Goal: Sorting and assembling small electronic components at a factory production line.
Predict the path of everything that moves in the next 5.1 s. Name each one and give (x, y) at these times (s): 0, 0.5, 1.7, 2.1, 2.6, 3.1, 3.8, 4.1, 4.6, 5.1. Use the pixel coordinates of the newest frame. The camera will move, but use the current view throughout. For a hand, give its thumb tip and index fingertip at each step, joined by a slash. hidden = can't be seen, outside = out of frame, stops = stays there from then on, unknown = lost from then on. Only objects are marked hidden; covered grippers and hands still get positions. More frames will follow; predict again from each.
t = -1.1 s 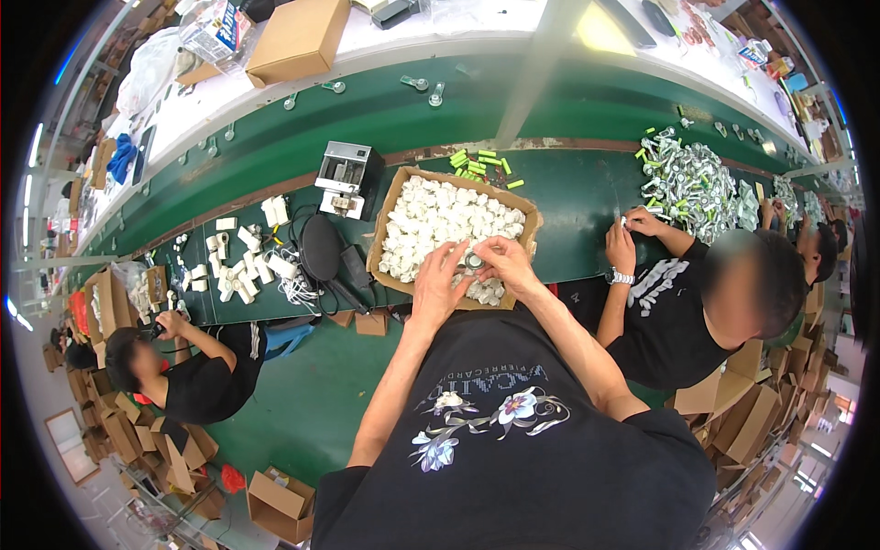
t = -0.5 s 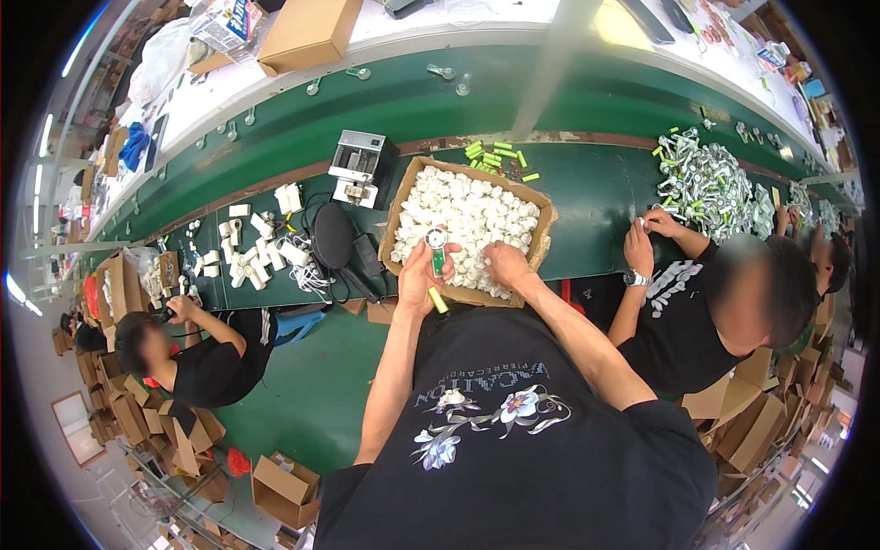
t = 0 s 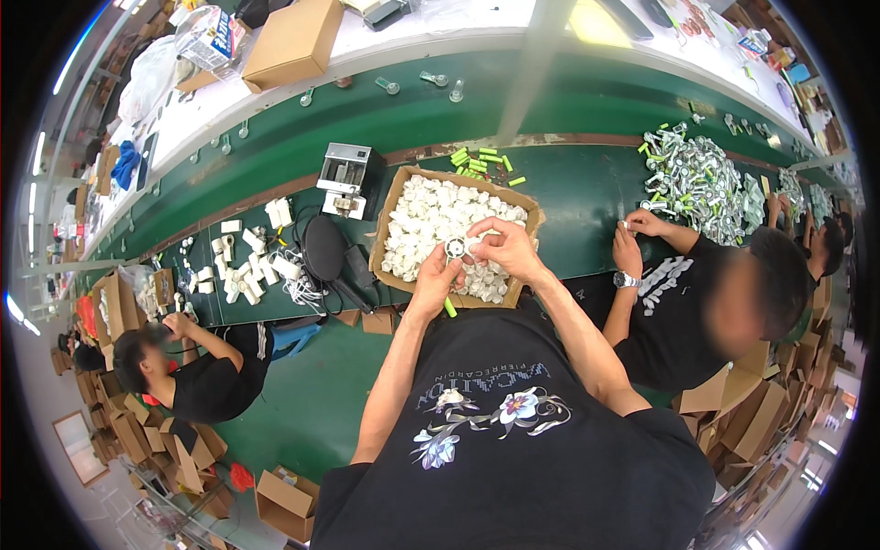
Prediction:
clear plastic housing with green circuit board: (454, 253) (466, 251) (453, 271) (472, 236) (495, 85) stops
clear plastic housing with green circuit board: hidden hidden (587, 233) (587, 233) (587, 233) (587, 233) (587, 233) (579, 227) (564, 248) (565, 253)
left hand: (461, 258)/(463, 245) (471, 259)/(467, 232) (487, 259)/(478, 265) (491, 244)/(483, 222) (472, 268)/(470, 257) (489, 272)/(488, 262) (549, 249)/(550, 242) (617, 218)/(629, 213) (587, 247)/(608, 236) (582, 249)/(597, 239)
right hand: (473, 247)/(472, 235) (472, 251)/(472, 243) (478, 270)/(474, 256) (512, 224)/(511, 209) (554, 191)/(552, 187) (569, 248)/(567, 244) (624, 239)/(625, 245) (621, 233)/(621, 241) (604, 247)/(609, 245) (629, 223)/(617, 232)

